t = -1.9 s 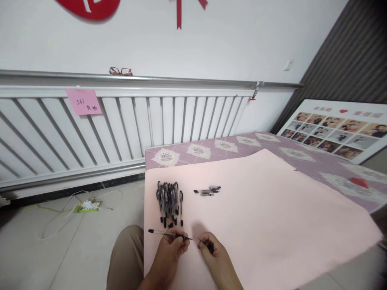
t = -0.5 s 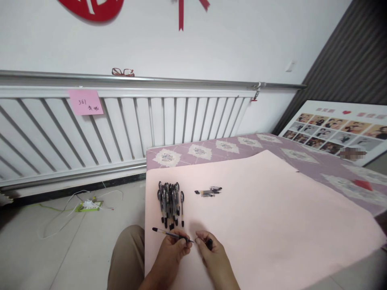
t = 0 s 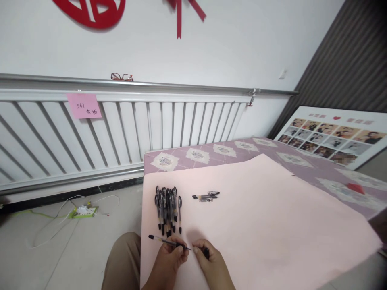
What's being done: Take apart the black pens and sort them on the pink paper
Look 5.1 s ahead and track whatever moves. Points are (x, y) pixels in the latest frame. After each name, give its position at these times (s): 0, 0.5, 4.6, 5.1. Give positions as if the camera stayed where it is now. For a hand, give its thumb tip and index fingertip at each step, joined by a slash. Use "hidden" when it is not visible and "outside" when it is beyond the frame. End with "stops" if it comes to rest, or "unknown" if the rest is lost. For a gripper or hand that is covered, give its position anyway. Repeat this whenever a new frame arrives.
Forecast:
black gel pen with clear barrel: (169, 242) (170, 245) (206, 201) (206, 201)
clear pen cap with black clip: (205, 251) (202, 253) (218, 206) (218, 207)
right hand: (194, 246)/(193, 249) (191, 249)/(192, 254) (224, 209)/(222, 202) (222, 208)/(219, 200)

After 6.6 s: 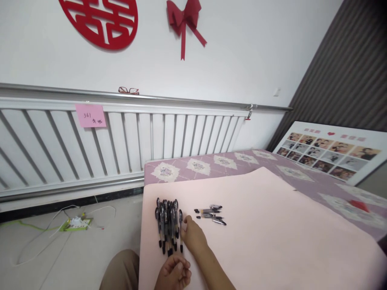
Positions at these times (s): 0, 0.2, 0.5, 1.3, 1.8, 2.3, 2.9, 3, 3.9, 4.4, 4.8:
black gel pen with clear barrel: (181, 231) (182, 231) (185, 229) (196, 263) (186, 263) (180, 264) (178, 262) (178, 262) (176, 264) stops
clear pen cap with black clip: (181, 217) (182, 216) (182, 218) (209, 252) (207, 267) (215, 268) (225, 269) (220, 270) (208, 274) (207, 272) (206, 271)
left hand: (182, 261)/(183, 264) (182, 261)/(183, 264) (183, 261)/(183, 264) (193, 270)/(191, 267) (184, 264)/(182, 258) (183, 263)/(182, 262) (178, 258)/(178, 258) (179, 259)/(179, 259) (188, 270)/(185, 267) stops
right hand: (185, 228)/(184, 223) (183, 228)/(183, 221) (186, 233)/(185, 222) (197, 260)/(198, 258) (201, 266)/(200, 266) (193, 270)/(195, 288) (214, 266)/(218, 272) (210, 268)/(215, 272) (195, 266)/(199, 281) (195, 266)/(196, 272) (195, 267)/(200, 274)

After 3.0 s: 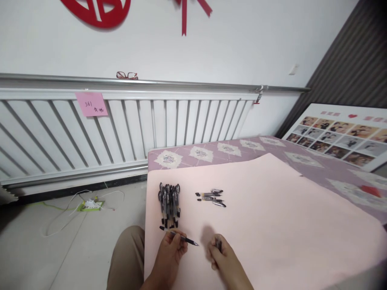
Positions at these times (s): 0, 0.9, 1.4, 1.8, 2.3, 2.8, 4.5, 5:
black gel pen with clear barrel: (180, 236) (178, 238) (177, 238) (177, 238) (177, 237) (177, 238) (200, 259) (200, 259)
clear pen cap with black clip: (218, 244) (207, 247) (205, 245) (205, 244) (207, 245) (205, 244) (212, 245) (214, 243)
left hand: (180, 233)/(180, 234) (188, 243)/(186, 240) stops
right hand: (208, 241)/(213, 245) (195, 240)/(198, 251) (195, 240)/(195, 245) (195, 240)/(199, 246) (195, 239)/(199, 247) (194, 241)/(197, 246) (209, 245)/(204, 238) (212, 241)/(209, 231)

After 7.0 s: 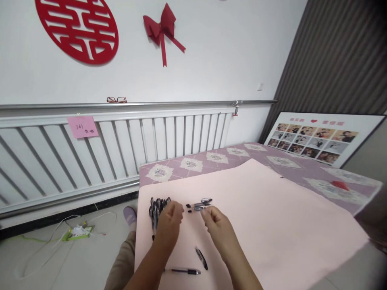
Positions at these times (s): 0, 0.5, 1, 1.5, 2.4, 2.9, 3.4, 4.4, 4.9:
black gel pen with clear barrel: (182, 271) (180, 270) (179, 267) (185, 259) (192, 258) (192, 258) (191, 257) (191, 245) (192, 244)
clear pen cap with black clip: (201, 258) (200, 253) (209, 252) (213, 255) (219, 258) stops
left hand: (179, 206)/(182, 215) (189, 274)/(194, 270) (191, 267)/(196, 266) (195, 259)/(201, 260) (203, 258)/(207, 260) (202, 259)/(206, 260) (201, 259)/(206, 260) (199, 254)/(207, 249) (204, 247)/(201, 245)
right hand: (204, 210)/(208, 223) (199, 253)/(195, 245) (209, 244)/(209, 245) (203, 249)/(206, 262) (209, 253)/(210, 261) (210, 250)/(215, 265) (210, 252)/(208, 255) stops

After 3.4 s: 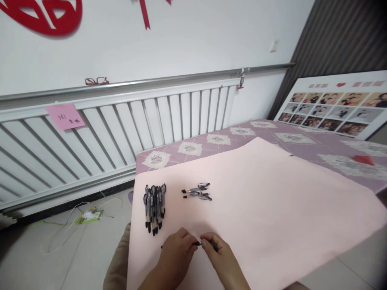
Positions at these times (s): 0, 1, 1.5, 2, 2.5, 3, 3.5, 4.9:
black gel pen with clear barrel: (181, 245) (181, 234) (182, 233) (180, 235) (179, 234) (179, 234) (182, 231) (198, 205)
clear pen cap with black clip: (214, 245) (210, 246) (212, 246) (213, 246) (213, 246) (215, 245) (218, 239) (220, 205)
left hand: (193, 246)/(198, 246) (189, 242)/(198, 237) (195, 235)/(193, 232) (192, 236)/(189, 234) (191, 236)/(188, 232) (190, 235)/(187, 231) (195, 231)/(191, 228) (201, 211)/(204, 206)
right hand: (202, 239)/(200, 242) (199, 241)/(198, 242) (200, 241)/(199, 241) (201, 240)/(199, 239) (201, 240)/(200, 238) (203, 238)/(203, 236) (207, 233)/(206, 232) (214, 205)/(213, 207)

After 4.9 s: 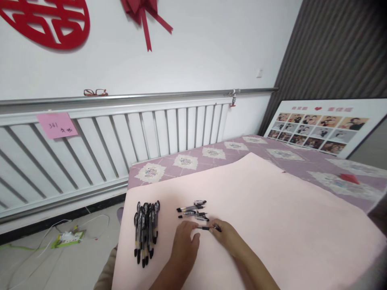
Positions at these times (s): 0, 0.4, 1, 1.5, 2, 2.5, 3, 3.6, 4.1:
clear pen cap with black clip: (217, 228) (217, 226) (216, 222) (213, 221) (212, 220) (213, 224) stops
capped black gel pen: (156, 222) (156, 222) (156, 222) (156, 222) (156, 222) (156, 222) (156, 222) (155, 221) (164, 237)
left hand: (197, 235)/(199, 228) (194, 227)/(197, 228) (191, 225)/(194, 226) (191, 226)/(194, 226) (189, 257)/(197, 251) (171, 287)/(179, 285) (159, 265)/(161, 277) (145, 256)/(152, 272) (149, 256)/(157, 258)
right hand: (211, 227)/(210, 230) (212, 224)/(208, 225) (212, 221)/(208, 220) (208, 220)/(205, 220) (211, 221)/(205, 216) (212, 223)/(209, 216) (165, 241)/(163, 243) (153, 243)/(153, 233) (160, 249)/(165, 239)

